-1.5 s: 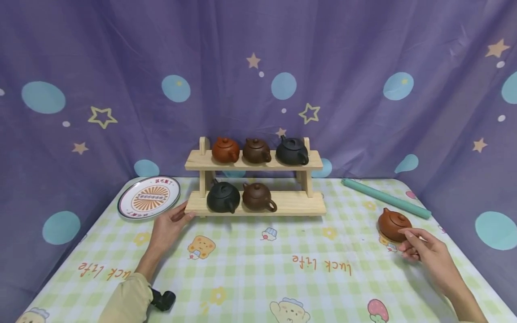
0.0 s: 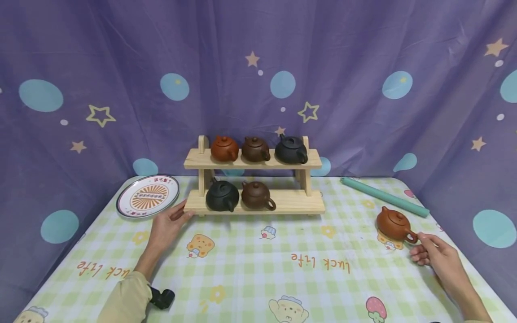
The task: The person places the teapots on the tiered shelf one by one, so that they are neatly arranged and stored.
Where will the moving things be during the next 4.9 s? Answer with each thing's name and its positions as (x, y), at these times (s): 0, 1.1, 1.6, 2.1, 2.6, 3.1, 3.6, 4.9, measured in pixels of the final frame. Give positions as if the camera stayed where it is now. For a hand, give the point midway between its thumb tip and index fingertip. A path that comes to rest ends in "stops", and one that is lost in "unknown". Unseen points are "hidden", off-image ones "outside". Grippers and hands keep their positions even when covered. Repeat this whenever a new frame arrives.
reddish-brown clay teapot: (393, 224) (393, 224) (393, 224) (387, 220) (375, 213) (362, 209) (350, 207) (318, 200)
right hand: (409, 236) (401, 236) (401, 234) (397, 230) (386, 224) (373, 218) (362, 215) (331, 207)

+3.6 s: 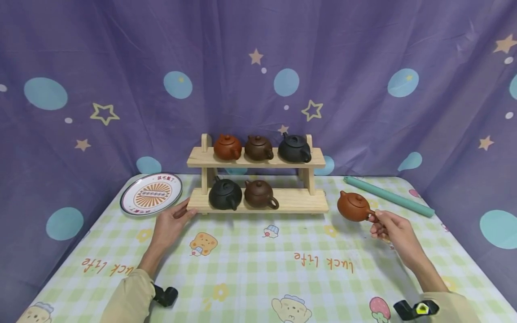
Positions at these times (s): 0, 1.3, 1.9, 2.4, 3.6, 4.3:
reddish-brown clay teapot: (354, 206) (322, 200) (311, 198) (303, 197) (298, 196) (298, 195)
right hand: (366, 215) (334, 207) (323, 204) (315, 203) (310, 202) (309, 200)

